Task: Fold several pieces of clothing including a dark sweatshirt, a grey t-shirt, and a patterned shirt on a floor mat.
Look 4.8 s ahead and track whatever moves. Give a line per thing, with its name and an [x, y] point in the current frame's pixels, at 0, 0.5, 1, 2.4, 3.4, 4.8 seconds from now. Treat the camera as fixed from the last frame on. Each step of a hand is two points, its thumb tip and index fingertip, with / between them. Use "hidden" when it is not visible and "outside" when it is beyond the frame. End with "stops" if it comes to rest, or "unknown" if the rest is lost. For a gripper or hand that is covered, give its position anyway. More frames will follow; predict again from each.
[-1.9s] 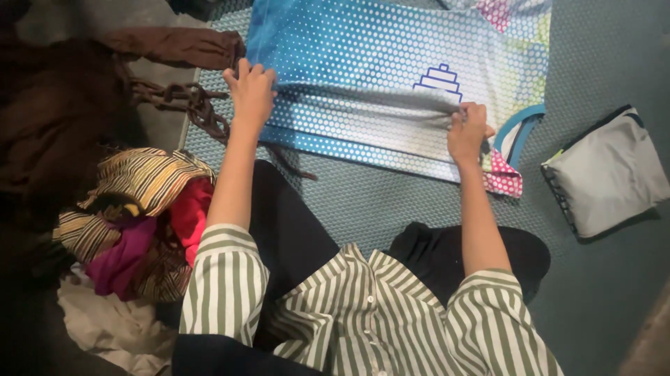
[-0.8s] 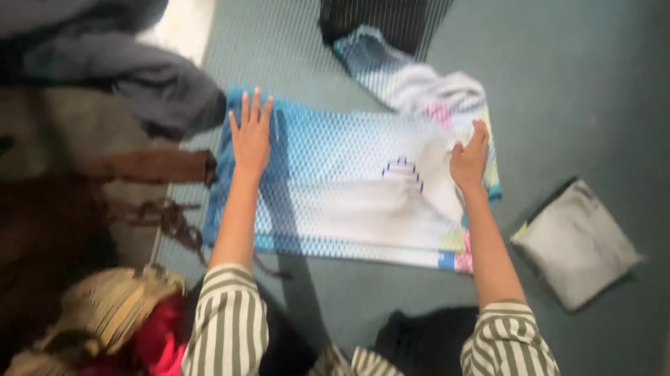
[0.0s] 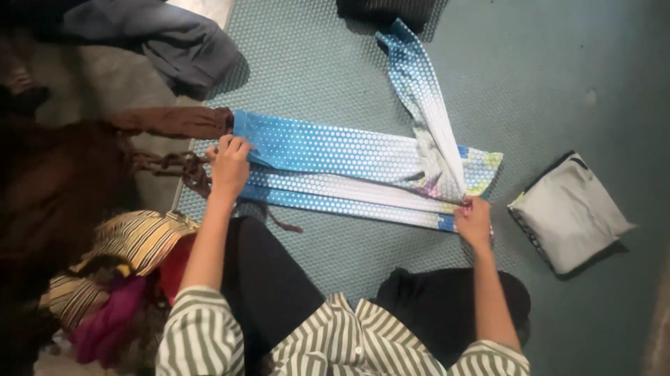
blue and white dotted long-sleeve shirt: [356, 172] [355, 166] [352, 173] [363, 168] [349, 180] [356, 199]
left hand: [242, 161]/[252, 151] [243, 160]/[248, 162] [313, 173]/[312, 156] [260, 150]/[251, 143] [245, 129]/[238, 122] [283, 188]/[264, 174]
right hand: [460, 206]/[467, 197] [454, 194]/[456, 191] [402, 143]/[413, 133] [449, 155]/[453, 155] [450, 157]/[455, 155] [371, 196]/[370, 187]

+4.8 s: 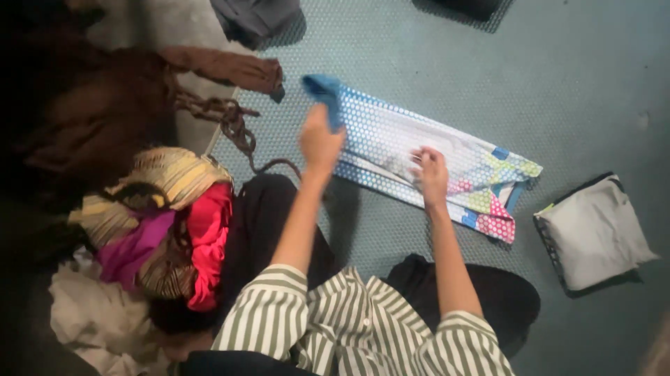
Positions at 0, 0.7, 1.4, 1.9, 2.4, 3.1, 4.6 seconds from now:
blue and white dotted long-sleeve shirt: [414, 157] [449, 175] [460, 181] [478, 161] [481, 146] [478, 149] [450, 162]
left hand: [342, 130]/[326, 112] [376, 151]/[362, 139] [387, 246]/[380, 216] [466, 144]/[457, 138] [459, 108]/[455, 107] [475, 116]/[477, 103] [437, 117]/[432, 120]
right hand: [429, 158]/[427, 148] [412, 161]/[421, 150] [434, 259]/[423, 233] [511, 170]/[512, 166] [523, 156]/[535, 157] [507, 156]/[528, 161] [498, 164]/[496, 159]

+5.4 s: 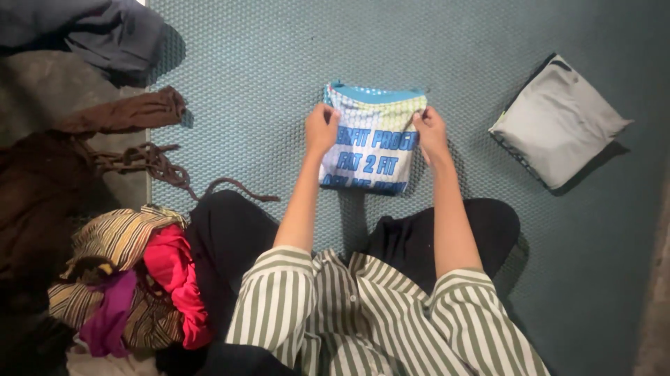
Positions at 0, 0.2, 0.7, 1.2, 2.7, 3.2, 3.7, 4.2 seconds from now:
blue and white dotted long-sleeve shirt: [373, 140] [371, 134] [362, 142] [369, 163] outside [611, 88] [590, 66] [590, 66]
left hand: [339, 110]/[331, 109] [326, 108]/[321, 107] [315, 148]/[312, 151] [331, 115]/[323, 113] [534, 76]/[538, 62] [554, 116]/[545, 83] [349, 119]/[347, 111] [80, 282]/[39, 287]
right hand: [414, 113]/[412, 109] [425, 117]/[421, 117] [404, 171]/[404, 172] [413, 127]/[414, 129] [617, 132]/[639, 127] [574, 118]/[593, 97] [413, 92]/[417, 74] [123, 271]/[75, 266]

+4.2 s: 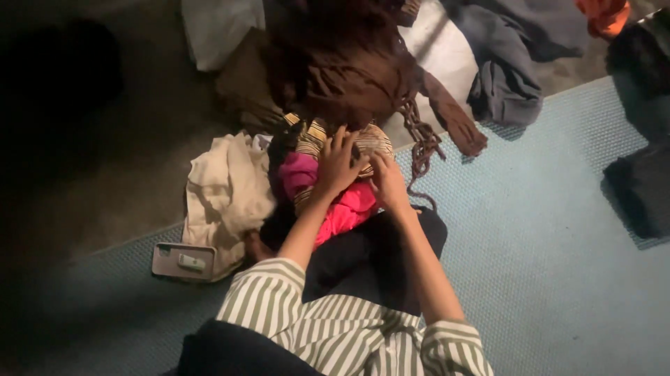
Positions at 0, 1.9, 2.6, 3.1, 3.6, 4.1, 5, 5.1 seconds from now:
brown and yellow patterned shirt: [335, 151] [531, 244] [513, 259] [522, 266] [464, 275] [445, 300] [412, 301] [414, 290]
left hand: [368, 157]/[356, 131] [492, 234]/[509, 235] [481, 256]/[507, 253] [482, 247]/[492, 240] [410, 271]/[422, 270] [412, 304]/[430, 298] [383, 144]/[378, 130] [415, 160]/[406, 149]
right hand: [372, 178]/[377, 151] outside outside/[580, 375] outside outside outside [555, 363]/[567, 369] [543, 341]/[568, 348]

